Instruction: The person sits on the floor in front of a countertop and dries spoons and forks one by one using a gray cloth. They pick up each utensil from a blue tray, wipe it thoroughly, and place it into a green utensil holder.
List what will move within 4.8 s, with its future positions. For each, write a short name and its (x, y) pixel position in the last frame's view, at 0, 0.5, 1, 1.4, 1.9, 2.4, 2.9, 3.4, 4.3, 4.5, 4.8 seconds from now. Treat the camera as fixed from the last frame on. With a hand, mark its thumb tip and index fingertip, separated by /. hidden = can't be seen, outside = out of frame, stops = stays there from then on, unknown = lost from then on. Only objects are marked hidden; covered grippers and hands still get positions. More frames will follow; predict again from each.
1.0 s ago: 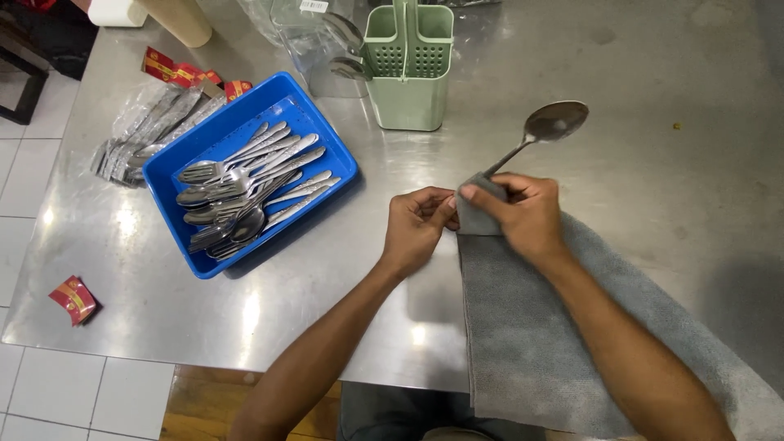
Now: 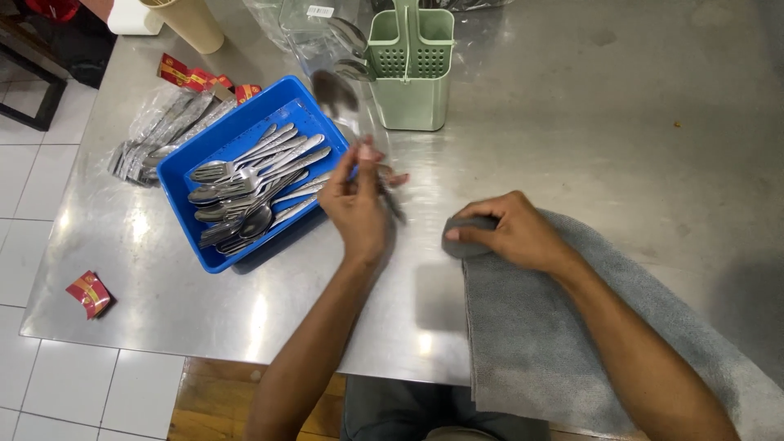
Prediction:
metal spoon: (361, 147) (441, 180) (461, 195) (457, 196) (457, 187) (439, 178) (450, 188) (452, 187) (448, 183) (465, 192) (478, 194)
left hand: (373, 151)/(379, 140) (438, 191)/(449, 182) (455, 206)/(463, 197) (449, 206)/(458, 197) (451, 201)/(458, 197) (433, 182)/(438, 187) (444, 192)/(445, 195) (444, 193)/(445, 196) (444, 187)/(448, 191) (458, 197)/(462, 198) (467, 201)/(466, 195)
right hand: (452, 235)/(446, 230) (484, 183)/(489, 165) (489, 163)/(501, 163) (475, 181)/(477, 174) (506, 161)/(507, 155) (506, 162)/(514, 157) (495, 167)/(490, 157) (485, 175)/(476, 170) (492, 171)/(515, 128) (484, 179)/(520, 131) (488, 171)/(525, 131)

